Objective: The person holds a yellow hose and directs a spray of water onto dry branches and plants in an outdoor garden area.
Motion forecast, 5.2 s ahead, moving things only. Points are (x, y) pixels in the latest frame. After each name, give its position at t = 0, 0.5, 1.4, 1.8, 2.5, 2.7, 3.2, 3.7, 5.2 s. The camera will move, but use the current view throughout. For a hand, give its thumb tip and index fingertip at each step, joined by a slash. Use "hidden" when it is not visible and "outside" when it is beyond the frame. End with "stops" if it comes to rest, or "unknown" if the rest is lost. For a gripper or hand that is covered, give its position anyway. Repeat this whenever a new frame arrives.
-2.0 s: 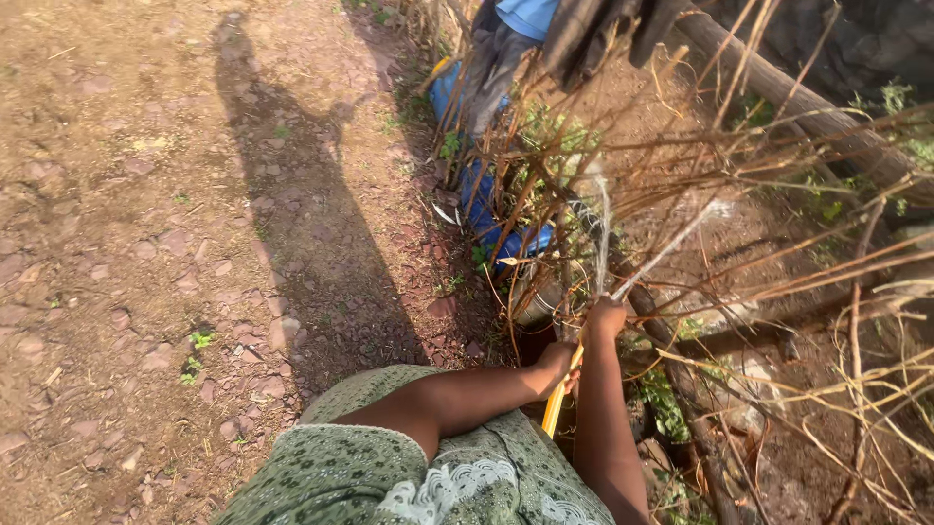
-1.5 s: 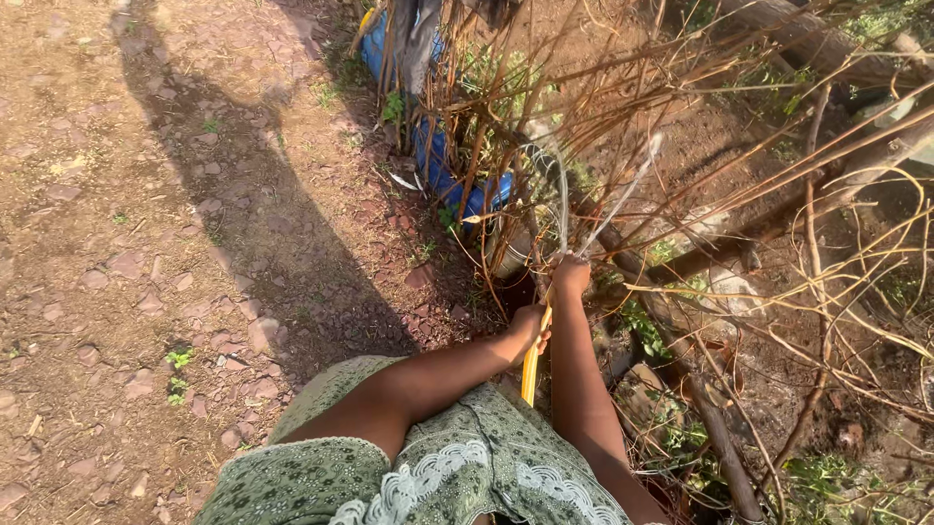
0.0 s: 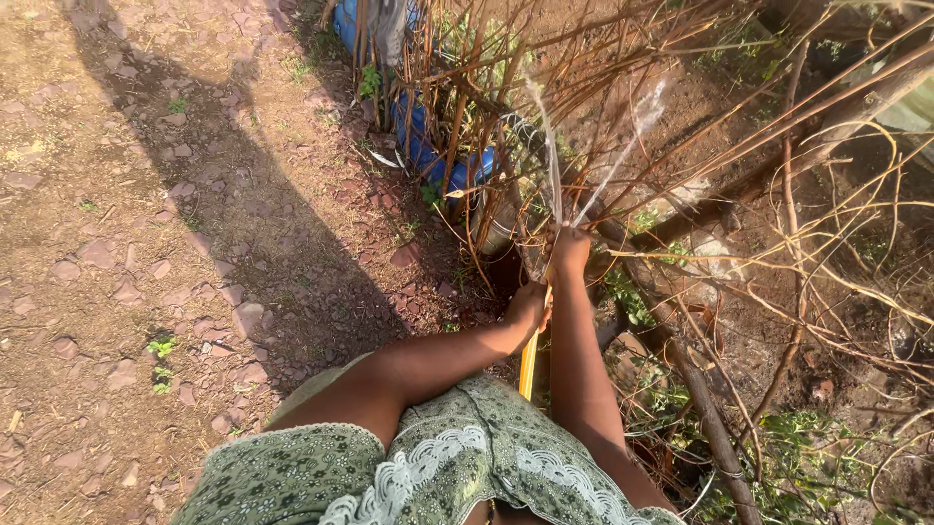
yellow garden hose: (544, 303) (540, 320) (544, 315) (544, 316) (583, 310) (600, 313) (671, 327) (689, 363) (668, 351)
left hand: (546, 284)/(549, 297) (541, 301)/(547, 319) (544, 299)/(551, 313) (543, 299)/(549, 317) (580, 315)/(585, 322) (598, 321)/(606, 320) (644, 352)/(648, 345) (638, 391)/(639, 389) (649, 364)/(639, 383)
right hand: (566, 224)/(551, 230) (563, 245)/(550, 250) (566, 245)/(553, 250) (564, 246)/(552, 251) (614, 265)/(605, 263) (643, 269)/(632, 267) (750, 255)/(729, 248) (775, 286)/(759, 285) (730, 311)/(716, 313)

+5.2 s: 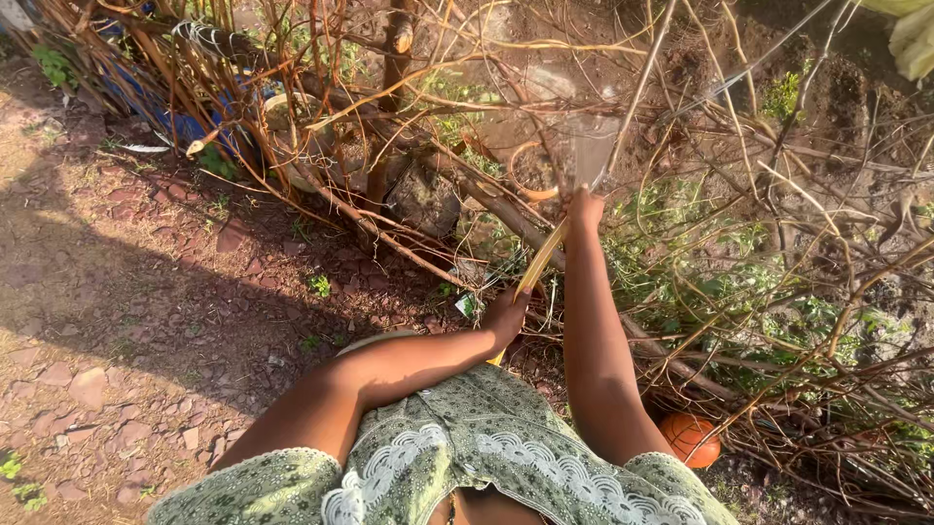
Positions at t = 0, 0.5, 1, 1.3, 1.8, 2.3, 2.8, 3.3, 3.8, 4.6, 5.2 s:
yellow garden hose: (541, 258) (543, 259) (544, 262) (547, 260) (545, 260) (540, 249) (542, 248) (539, 247) (541, 248) (573, 265) (552, 262)
left hand: (526, 288)/(527, 307) (527, 289)/(528, 306) (522, 287)/(524, 300) (524, 284)/(524, 304) (523, 284)/(524, 301) (525, 277)/(525, 298) (524, 275)/(522, 295) (521, 276)/(521, 296) (524, 278)/(522, 297) (547, 290)/(540, 304) (533, 288)/(532, 292)
right hand: (582, 185)/(571, 194) (586, 184)/(574, 193) (600, 197)/(588, 201) (608, 196)/(592, 200) (618, 202)/(600, 204) (584, 173)/(571, 175) (605, 175)/(590, 180) (585, 173)/(576, 178) (583, 175)/(573, 179) (637, 216)/(623, 218) (592, 211)/(587, 209)

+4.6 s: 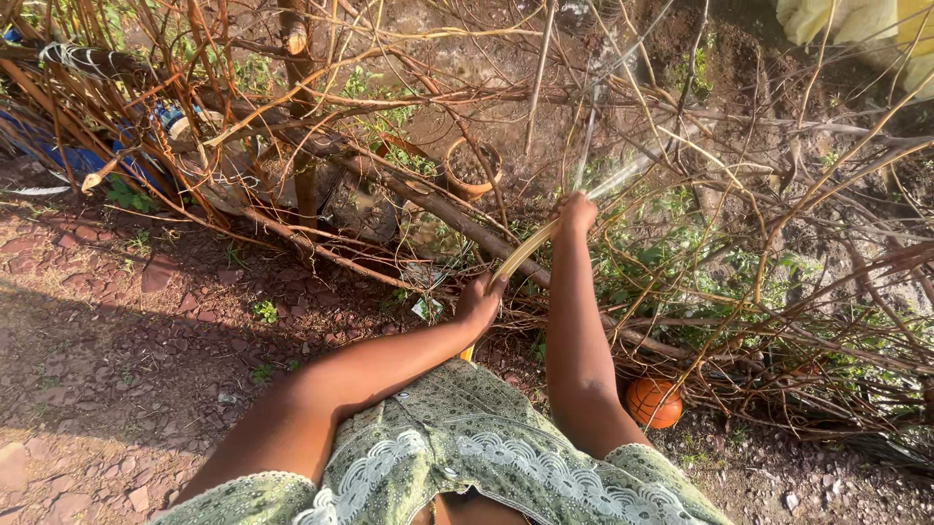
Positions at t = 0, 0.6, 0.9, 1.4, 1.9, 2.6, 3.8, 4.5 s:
yellow garden hose: (525, 249) (505, 250) (498, 255) (485, 253) (484, 257) (457, 246) (460, 245) (468, 249)
left hand: (503, 277)/(498, 293) (488, 278)/(489, 282) (481, 277)/(479, 292) (468, 274)/(466, 292) (472, 274)/(467, 294) (454, 271)/(460, 287) (458, 272)/(464, 283) (464, 277)/(464, 273)
right hand: (581, 192)/(568, 196) (537, 193)/(532, 192) (531, 209)/(529, 208) (533, 207)/(527, 207) (538, 215)/(530, 214) (455, 178)/(453, 187) (456, 174)/(450, 188) (463, 190)/(462, 193)

